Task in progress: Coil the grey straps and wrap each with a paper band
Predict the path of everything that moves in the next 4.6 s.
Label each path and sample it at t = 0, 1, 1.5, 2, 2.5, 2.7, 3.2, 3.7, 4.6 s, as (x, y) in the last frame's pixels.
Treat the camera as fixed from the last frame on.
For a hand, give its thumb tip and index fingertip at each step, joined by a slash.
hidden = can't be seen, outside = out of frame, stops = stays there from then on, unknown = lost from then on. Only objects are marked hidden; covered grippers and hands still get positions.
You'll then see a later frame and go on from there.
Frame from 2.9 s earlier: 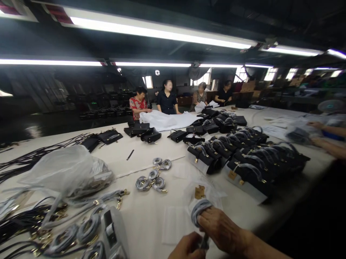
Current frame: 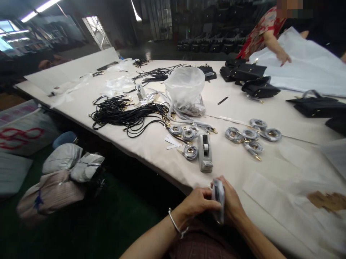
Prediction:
grey strap with gold clasps: (218, 199) (179, 162) (181, 165) (176, 158) (165, 151) (175, 154) (183, 159) (188, 160) (189, 170)
white paper band: hidden (173, 142) (170, 139) (169, 140) (176, 156) (170, 155) (176, 158) (186, 162) (185, 170)
left hand: (221, 208)/(219, 206) (177, 170)/(182, 168) (177, 170)/(181, 169) (173, 164)/(175, 162) (161, 155)/(164, 154) (169, 157)/(171, 155) (179, 163)/(180, 160) (184, 165)/(184, 167) (182, 168)/(182, 171)
right hand: (219, 177)/(213, 183) (181, 168)/(183, 170) (166, 142)/(167, 144) (166, 134)/(167, 137) (179, 154)/(180, 158) (175, 155)/(175, 160) (181, 164)/(181, 164) (187, 162)/(188, 167) (184, 170)/(183, 172)

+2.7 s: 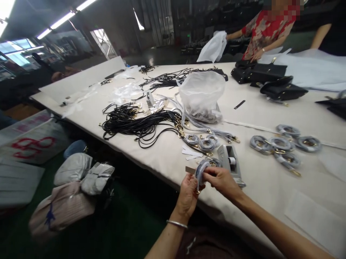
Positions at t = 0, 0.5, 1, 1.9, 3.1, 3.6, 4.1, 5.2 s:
grey strap with gold clasps: (202, 173) (215, 180) (218, 180) (219, 191) (232, 190) (220, 186) (222, 185) (247, 195)
white paper band: (194, 171) (203, 176) (214, 181) (213, 190) (223, 194) (212, 182) (214, 181) (243, 197)
left hand: (197, 177)/(197, 172) (211, 186)/(209, 180) (217, 188)/(216, 189) (209, 187)/(211, 192) (230, 201)/(227, 196) (215, 185)/(210, 182) (218, 186)/(214, 182) (254, 204)/(246, 197)
right hand: (203, 174)/(203, 179) (214, 187)/(211, 185) (218, 182)/(219, 187) (215, 191)/(212, 193) (229, 196)/(226, 196) (239, 176)/(236, 179) (246, 193)/(244, 199) (248, 200)/(245, 200)

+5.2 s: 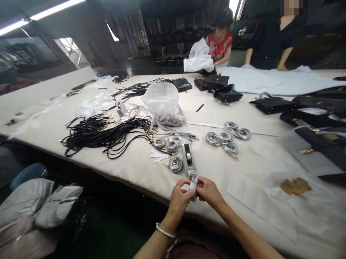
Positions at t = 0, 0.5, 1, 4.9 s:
grey strap with gold clasps: (193, 183) (215, 168) (207, 138) (219, 141)
white paper band: (193, 186) (213, 168) hidden hidden
left hand: (195, 189)/(192, 185) (220, 179)/(213, 166) (163, 164)/(162, 153) (148, 248)/(160, 253)
right hand: (194, 187)/(193, 188) (211, 171)/(215, 161) (202, 135)/(202, 132) (162, 223)/(164, 204)

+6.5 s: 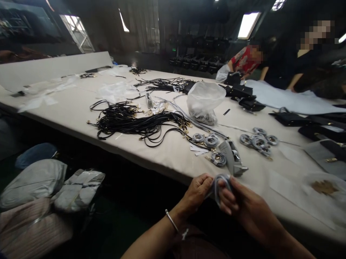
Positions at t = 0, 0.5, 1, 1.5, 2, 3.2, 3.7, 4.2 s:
grey strap with gold clasps: (222, 189) (226, 189) (228, 187) (225, 169) (221, 199) (215, 193) (208, 174) (188, 161)
left hand: (212, 178)/(217, 184) (218, 207)/(216, 202) (208, 184)/(212, 192) (223, 202)/(224, 198) (211, 198)/(212, 197) (209, 189)/(213, 188) (207, 172)/(209, 175) (192, 167)/(192, 167)
right hand: (230, 176)/(218, 186) (225, 197)/(226, 199) (237, 174)/(224, 180) (218, 175)/(218, 177) (218, 206)/(224, 216) (219, 173)/(211, 187) (205, 159)/(205, 173) (193, 158)/(190, 152)

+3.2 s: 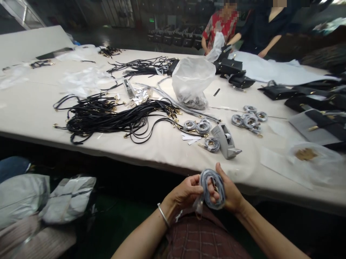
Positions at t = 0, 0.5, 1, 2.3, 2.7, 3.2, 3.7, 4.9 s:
grey strap with gold clasps: (212, 190) (203, 168) (182, 152) (176, 148) (173, 151) (176, 153) hidden (192, 157)
white paper band: (189, 137) (189, 137) (189, 137) (190, 137) (194, 133) (197, 131) (190, 143) (202, 160)
left hand: (206, 191)/(210, 185) (202, 168)/(204, 168) (186, 158)/(186, 157) (178, 152)/(178, 155) (171, 154)/(171, 157) (173, 156)/(173, 158) unknown
right hand: (214, 165)/(208, 183) (198, 150)/(200, 166) (186, 149)/(183, 143) (198, 139)/(198, 141) (200, 134)/(201, 134) (200, 135)/(204, 136) (198, 143)/(195, 143) (208, 161)/(206, 162)

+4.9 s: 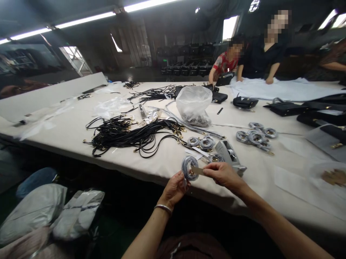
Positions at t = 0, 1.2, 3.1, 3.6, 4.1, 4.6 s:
grey strap with gold clasps: (257, 137) (257, 137) (243, 100) hidden hidden hidden
grey strap with gold clasps: (190, 168) (204, 178) hidden (204, 131) (222, 132) (223, 143)
white paper band: (198, 170) (200, 186) hidden (206, 127) (220, 131) (219, 144)
coiled grey strap: (256, 127) (256, 127) (243, 99) hidden hidden hidden
left hand: (186, 173)/(188, 170) (204, 187)/(198, 183) unknown
right hand: (203, 171)/(203, 173) (209, 187)/(202, 181) (245, 105)/(244, 104) (232, 113)/(229, 116) (224, 134)/(220, 138) (223, 146)/(220, 148)

